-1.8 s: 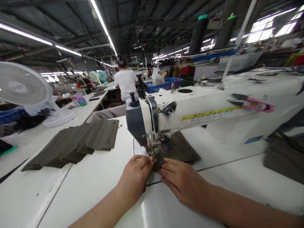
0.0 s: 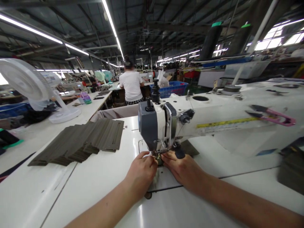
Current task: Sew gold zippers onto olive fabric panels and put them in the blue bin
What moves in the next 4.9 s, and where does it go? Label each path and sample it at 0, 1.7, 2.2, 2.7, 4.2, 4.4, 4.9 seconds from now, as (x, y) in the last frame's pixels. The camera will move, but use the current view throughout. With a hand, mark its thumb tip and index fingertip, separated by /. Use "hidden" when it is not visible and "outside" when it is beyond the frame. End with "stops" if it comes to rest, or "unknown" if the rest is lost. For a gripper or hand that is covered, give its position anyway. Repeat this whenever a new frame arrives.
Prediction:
olive fabric panel with gold zipper and facing: (178, 151) (195, 190) (189, 173) (196, 181) (191, 171) stops
left hand: (155, 164)/(157, 165) (164, 195)/(161, 212) outside/(229, 201) (170, 186)/(174, 183) (157, 168)/(160, 166) (157, 169)/(159, 167) (156, 167)/(158, 165)

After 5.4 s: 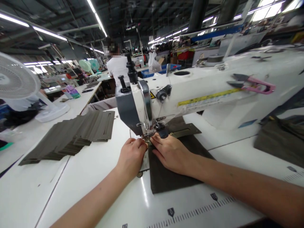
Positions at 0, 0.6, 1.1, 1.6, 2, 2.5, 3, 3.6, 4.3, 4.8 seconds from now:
olive fabric panel with gold zipper and facing: (176, 149) (175, 148) (158, 186) (160, 186) (168, 177) (178, 164) (180, 170) (178, 176) (176, 171) (174, 173)
left hand: (145, 147)/(146, 149) (142, 147)/(145, 148) (149, 172)/(159, 169) (154, 165)/(159, 160) (150, 149)/(150, 149) (143, 156)/(145, 154) (150, 165)/(156, 157) (152, 167)/(157, 156) (144, 162)/(152, 151) (149, 161)/(156, 156)
right hand: (155, 149)/(150, 142) (158, 145)/(153, 139) (175, 184)/(179, 198) (173, 168)/(184, 186) outside unknown

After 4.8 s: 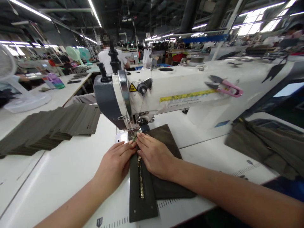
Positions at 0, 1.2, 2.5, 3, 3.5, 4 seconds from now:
olive fabric panel with gold zipper and facing: (154, 168) (153, 159) (153, 146) (146, 144) (148, 143) (150, 143)
left hand: (131, 156)/(138, 152) (129, 167)/(138, 160) (129, 150)/(136, 146) (124, 159)/(134, 149) (124, 160)/(136, 146) (127, 158)/(136, 148)
right hand: (138, 151)/(135, 139) (147, 183)/(142, 173) (141, 168)/(133, 160) (142, 144)/(141, 143) (137, 139)/(141, 139) (139, 130)/(142, 132)

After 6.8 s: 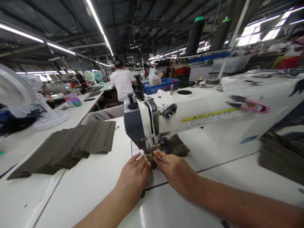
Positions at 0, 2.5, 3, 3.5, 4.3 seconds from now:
olive fabric panel with gold zipper and facing: (170, 149) (172, 169) (179, 171) (184, 174) (182, 173)
left hand: (149, 167)/(153, 166) (145, 171)/(149, 187) (202, 223)/(206, 197) (157, 178)/(163, 175) (150, 164)/(152, 164)

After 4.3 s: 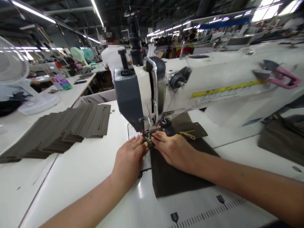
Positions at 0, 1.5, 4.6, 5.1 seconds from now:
olive fabric panel with gold zipper: hidden hidden outside (203, 205)
olive slotted facing strip: (100, 120) (100, 120) hidden (117, 172)
left hand: (147, 148)/(149, 148) (148, 141)/(148, 143) unknown

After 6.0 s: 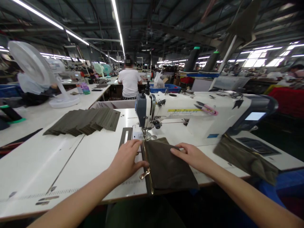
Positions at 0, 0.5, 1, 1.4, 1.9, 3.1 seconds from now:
olive fabric panel with gold zipper: (166, 166) (167, 159) (171, 162) (172, 161) (170, 161) (167, 161)
left hand: (148, 166)/(144, 145) (160, 188)/(151, 147) (163, 185)/(153, 149) (162, 184)/(153, 148) (163, 185)/(153, 149) (161, 188)/(154, 161)
right hand: (171, 148)/(173, 151) (172, 139)/(171, 132) (173, 135)/(171, 134) (181, 147)/(183, 138) (187, 158)/(189, 152) (157, 156)/(152, 145)

